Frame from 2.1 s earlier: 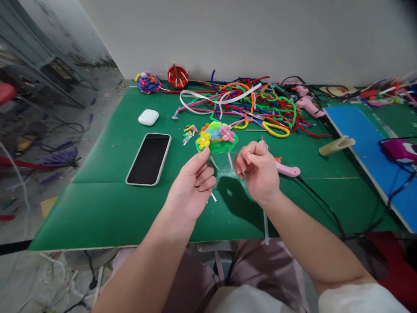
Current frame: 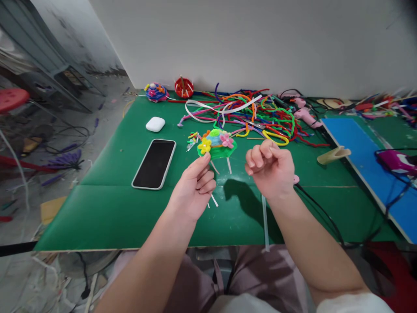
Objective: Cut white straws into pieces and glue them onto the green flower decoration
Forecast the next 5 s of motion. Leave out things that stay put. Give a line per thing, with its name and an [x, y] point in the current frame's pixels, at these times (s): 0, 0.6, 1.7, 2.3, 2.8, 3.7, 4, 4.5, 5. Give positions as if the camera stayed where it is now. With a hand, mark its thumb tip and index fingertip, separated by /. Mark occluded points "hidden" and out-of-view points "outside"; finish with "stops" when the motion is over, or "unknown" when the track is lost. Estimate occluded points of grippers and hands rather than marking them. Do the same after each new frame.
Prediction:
green flower decoration with white straw legs: [217, 144] [216, 144] [216, 144] [216, 143] [216, 144] [210, 140] [209, 140] [218, 144] [218, 144]
left hand: [210, 155]/[199, 169] [209, 155]/[198, 169] [210, 154]/[198, 169] [210, 154]/[198, 169] [211, 154]/[198, 169] [203, 151]/[191, 167] [202, 151]/[191, 166] [215, 156]/[203, 168] [216, 156]/[203, 168]
right hand: [269, 147]/[271, 158] [255, 151]/[253, 141] [257, 150]/[255, 158] [244, 160]/[248, 158] [249, 157]/[254, 153] [256, 149]/[254, 159] [255, 145]/[250, 143] [230, 164]/[230, 160] [235, 161]/[235, 164]

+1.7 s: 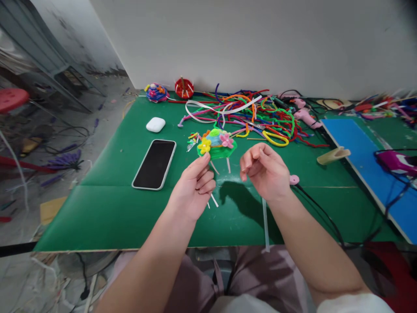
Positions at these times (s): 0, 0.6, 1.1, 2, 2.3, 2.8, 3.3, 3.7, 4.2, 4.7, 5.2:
right hand: [257, 151]/[255, 159] [245, 161]/[249, 158] [249, 157]/[254, 154] [256, 150]/[254, 160] [255, 145]/[250, 143] [230, 164]/[231, 161] [235, 162]/[235, 164] [283, 133]/[280, 147] [247, 154]/[251, 153] [247, 155]/[246, 152] [243, 159]/[241, 159]

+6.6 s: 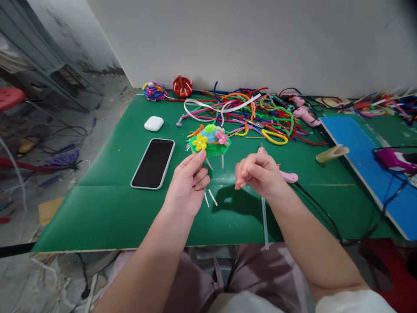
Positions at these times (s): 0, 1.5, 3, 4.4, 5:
right hand: [247, 166]/[246, 174] [243, 170]/[244, 169] [239, 170]/[239, 162] [236, 171]/[238, 169] [236, 174]/[248, 164]

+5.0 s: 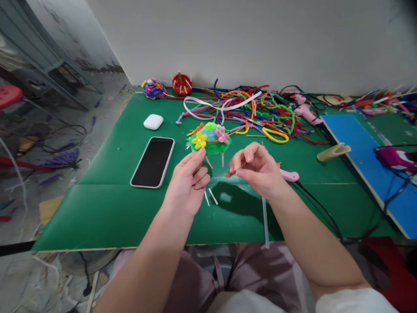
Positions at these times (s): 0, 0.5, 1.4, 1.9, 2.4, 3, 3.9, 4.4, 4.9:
green flower decoration with white straw legs: [210, 138] [211, 138] [212, 150] [212, 156] stops
left hand: [207, 150]/[195, 164] [207, 150]/[195, 165] [213, 154]/[202, 160] [210, 156]/[200, 166] [194, 166]/[195, 161] [220, 182]/[227, 175] [219, 179]/[224, 177] [218, 177]/[222, 174] [225, 184]/[227, 180]
right hand: [237, 173]/[249, 163] [238, 154]/[235, 154] [247, 143]/[245, 146] [239, 149]/[237, 151] [229, 166]/[229, 156] [225, 175]/[222, 165] [224, 176]/[221, 167] [227, 168]/[224, 164] [247, 144]/[240, 161]

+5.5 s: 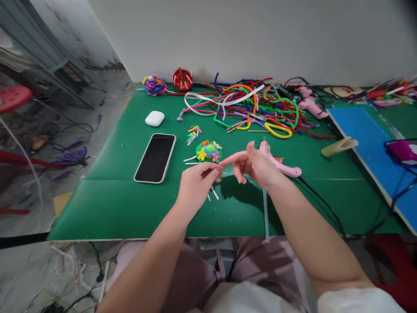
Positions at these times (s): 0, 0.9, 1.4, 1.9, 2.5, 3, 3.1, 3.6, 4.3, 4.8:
green flower decoration with white straw legs: [209, 152] [209, 152] [209, 152] [210, 153] [221, 146] [231, 135] [230, 135] [230, 137] [223, 142] [222, 143]
left hand: [221, 168]/[222, 169] [186, 137]/[183, 124] [194, 149]/[196, 141] [201, 147]/[196, 140] [208, 143]/[202, 139] [208, 140]/[211, 150] [213, 144]/[215, 150] [210, 145]/[211, 145] [214, 153]/[211, 152] [216, 151]/[211, 155]
right hand: [247, 141]/[220, 166] [234, 146]/[226, 146] [228, 153]/[223, 145] [226, 155]/[222, 146] [234, 148]/[239, 146] [244, 141]/[249, 136] [244, 141]/[247, 137] [245, 143]/[247, 139] [240, 146]/[242, 142] [239, 148]/[242, 142]

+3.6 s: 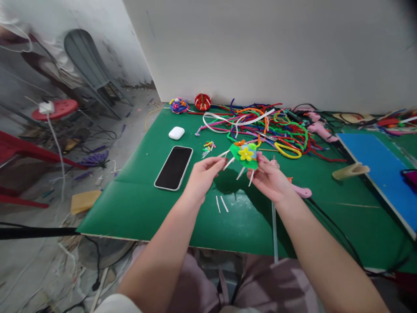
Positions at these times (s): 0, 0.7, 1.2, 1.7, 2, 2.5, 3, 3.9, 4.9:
left hand: [226, 160]/[226, 160] [230, 167]/[227, 166] [232, 166]/[227, 169] [233, 165]/[229, 166] [233, 167]/[229, 167] [225, 165]/[225, 167] [242, 169]/[239, 170] [241, 170]/[239, 175] [241, 171]/[238, 173]

